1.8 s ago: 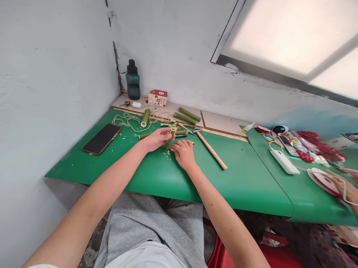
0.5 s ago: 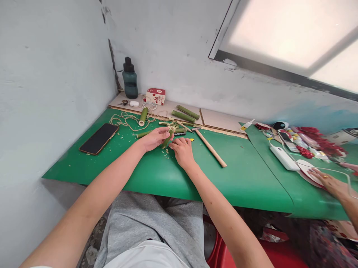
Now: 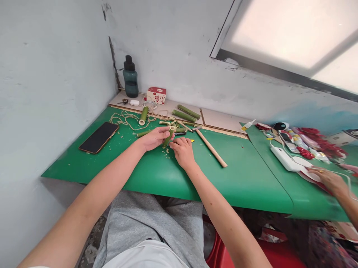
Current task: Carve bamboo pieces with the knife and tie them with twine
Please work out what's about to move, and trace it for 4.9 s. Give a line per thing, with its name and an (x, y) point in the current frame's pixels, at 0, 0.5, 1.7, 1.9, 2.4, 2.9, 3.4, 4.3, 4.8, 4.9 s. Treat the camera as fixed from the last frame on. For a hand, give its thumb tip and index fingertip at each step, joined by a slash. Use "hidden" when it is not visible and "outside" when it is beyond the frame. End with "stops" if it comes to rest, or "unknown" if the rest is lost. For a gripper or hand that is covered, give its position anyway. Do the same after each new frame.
green bamboo tube with a carved end: (168, 138) (169, 138) (168, 138) (169, 138) (167, 137) (167, 138) (167, 138) (165, 134) stops
yellow utility knife: (183, 142) (182, 143) (182, 143) (183, 142) (182, 142) (181, 142) (180, 141) (186, 143) (191, 146) (191, 146)
left hand: (170, 133)/(173, 132) (169, 132)/(174, 132) (169, 133)/(174, 132) (170, 132)/(174, 131) (169, 132)/(174, 131) (170, 132)/(174, 131) (170, 132)/(173, 132) (167, 126)/(168, 126) (163, 121)/(165, 122) (165, 122)/(166, 123)

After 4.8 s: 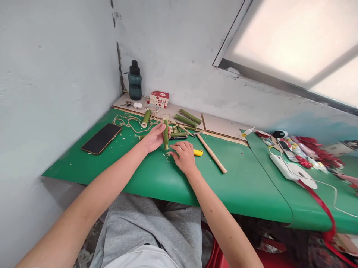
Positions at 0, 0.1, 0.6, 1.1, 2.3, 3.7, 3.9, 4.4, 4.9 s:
green bamboo tube with a carved end: (166, 134) (167, 135) (166, 134) (166, 135) (158, 102) (185, 141) (185, 142) (192, 140) (193, 142)
left hand: (166, 125)/(168, 125) (168, 126)/(169, 126) (166, 123)/(167, 124) (166, 122)/(165, 125) (157, 75)/(162, 82) (183, 143)/(184, 143) (181, 140)/(182, 139) (181, 142)/(179, 138) (179, 143)/(181, 138)
right hand: (170, 150)/(169, 147) (170, 150)/(169, 149) (171, 151)/(170, 152) (168, 152)/(169, 151) (103, 237)/(99, 226) (189, 138)/(185, 135) (196, 136)/(193, 140) (206, 134)/(201, 144) (193, 137)/(189, 140)

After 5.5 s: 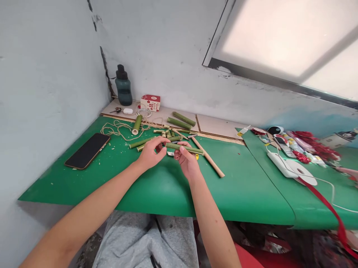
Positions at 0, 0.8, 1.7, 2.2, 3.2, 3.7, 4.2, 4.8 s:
left hand: (164, 148)/(169, 144) (172, 156)/(171, 149) (172, 153)/(172, 147) (173, 153)/(171, 149) (171, 152)/(169, 150) (172, 154)/(170, 149) (170, 153)/(171, 150) (173, 150)/(175, 149)
right hand: (180, 147)/(179, 145) (184, 143)/(182, 152) (186, 145)/(181, 144) (184, 145)/(182, 144) (182, 148)/(181, 145) (179, 155)/(183, 151) (180, 148)/(184, 139) (172, 149)/(174, 140)

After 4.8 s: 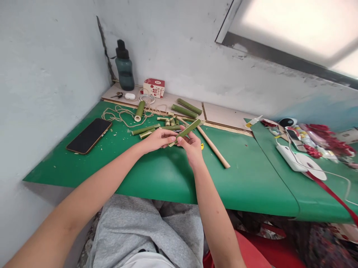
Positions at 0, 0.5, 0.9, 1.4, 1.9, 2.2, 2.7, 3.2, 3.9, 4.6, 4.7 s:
green bamboo tube with a carved end: (186, 132) (173, 123) (170, 127) (169, 130) (170, 129) (170, 129) (168, 129) (167, 129) (161, 129) stops
yellow utility knife: (190, 145) (185, 144) (189, 143) (191, 138) (180, 145) (180, 142) stops
left hand: (179, 138)/(180, 138) (169, 135)/(170, 130) (169, 138)/(168, 135) (174, 130)/(173, 125) (175, 130)/(172, 130) (175, 131)/(171, 132) (173, 131)/(170, 133) (172, 129)/(170, 131) (167, 122)/(166, 126) (165, 122)/(165, 126) (168, 124)/(167, 129)
right hand: (178, 137)/(180, 128) (180, 147)/(180, 141) (183, 141)/(179, 140) (192, 134)/(189, 137) (174, 145)/(171, 144) (172, 143)/(170, 143) stops

